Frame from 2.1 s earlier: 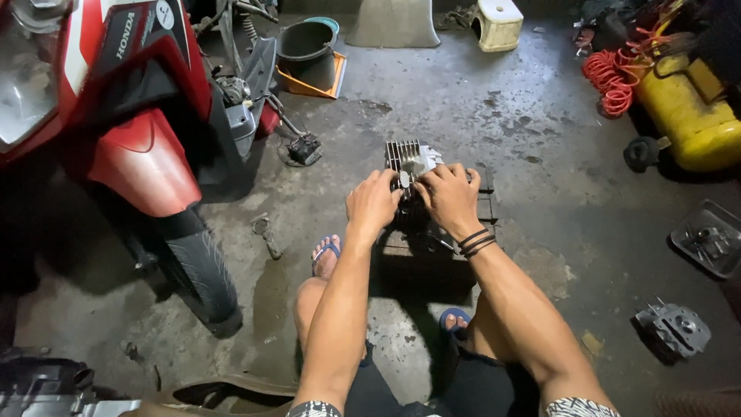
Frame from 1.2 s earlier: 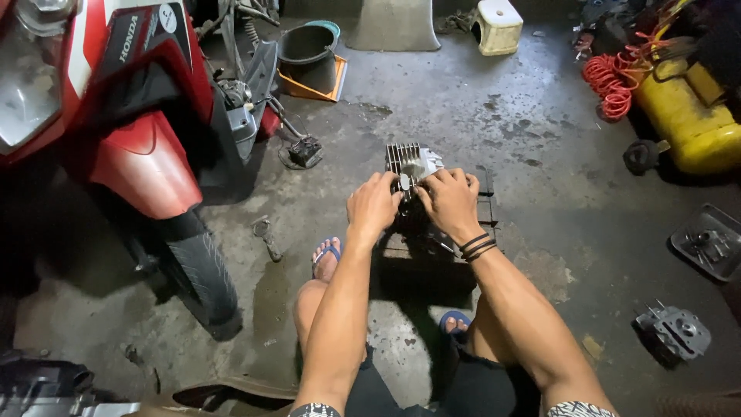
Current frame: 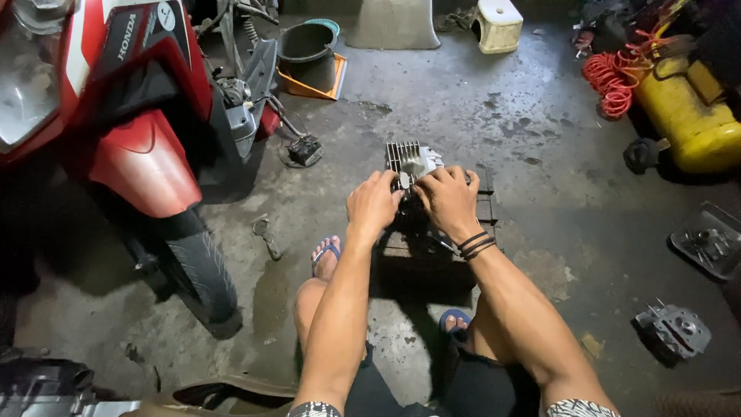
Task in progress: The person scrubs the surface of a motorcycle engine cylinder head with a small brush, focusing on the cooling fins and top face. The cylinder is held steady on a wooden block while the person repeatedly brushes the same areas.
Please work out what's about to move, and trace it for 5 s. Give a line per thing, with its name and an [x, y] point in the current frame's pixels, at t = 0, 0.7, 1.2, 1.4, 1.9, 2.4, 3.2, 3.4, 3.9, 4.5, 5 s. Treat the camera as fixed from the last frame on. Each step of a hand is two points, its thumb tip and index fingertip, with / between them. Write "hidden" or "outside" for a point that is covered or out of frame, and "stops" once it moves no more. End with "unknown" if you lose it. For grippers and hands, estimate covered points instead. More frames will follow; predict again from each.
right hand: [418, 188]/[421, 186] [418, 188]/[421, 184] [419, 188]/[423, 185] [419, 188]/[422, 185] [419, 187]/[424, 186] [419, 183]/[428, 184] [419, 185]/[423, 185] [419, 187]/[423, 187] [418, 185]/[422, 183] [417, 188]/[421, 184] [417, 188]/[416, 169]

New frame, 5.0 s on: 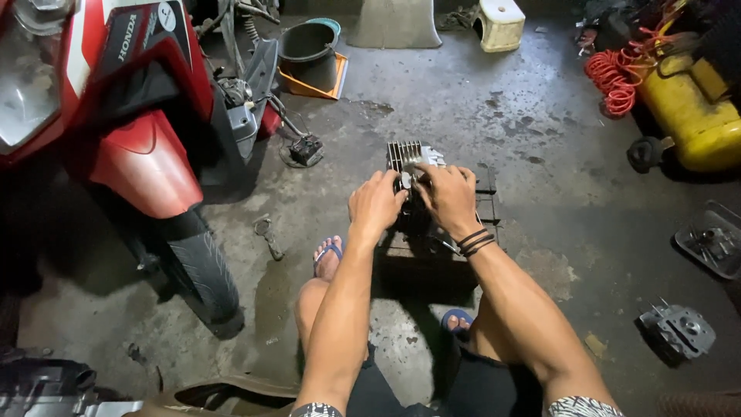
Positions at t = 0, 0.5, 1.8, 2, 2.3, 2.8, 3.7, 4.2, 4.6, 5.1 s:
right hand: [419, 186]/[418, 167] [421, 190]/[425, 182] stops

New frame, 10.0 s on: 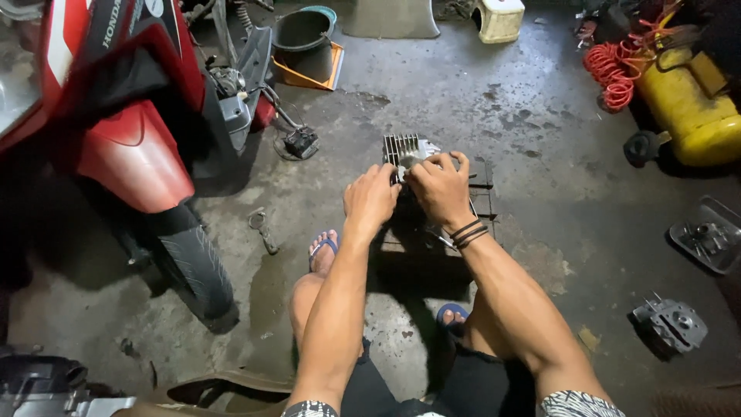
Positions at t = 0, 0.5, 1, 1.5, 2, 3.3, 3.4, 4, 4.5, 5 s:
small brush: [406, 175] [407, 174] [407, 174] [406, 176] [406, 176] [406, 181] [407, 187] [436, 194] [452, 182] [426, 179]
right hand: [409, 173]/[419, 178] [411, 176]/[421, 177] [411, 179]/[418, 177] [409, 182]/[417, 179] [408, 177]/[419, 178] [406, 182]/[416, 187] [409, 190]/[417, 194] [430, 191]/[437, 188] [459, 173]/[464, 170] [431, 182]/[432, 175]

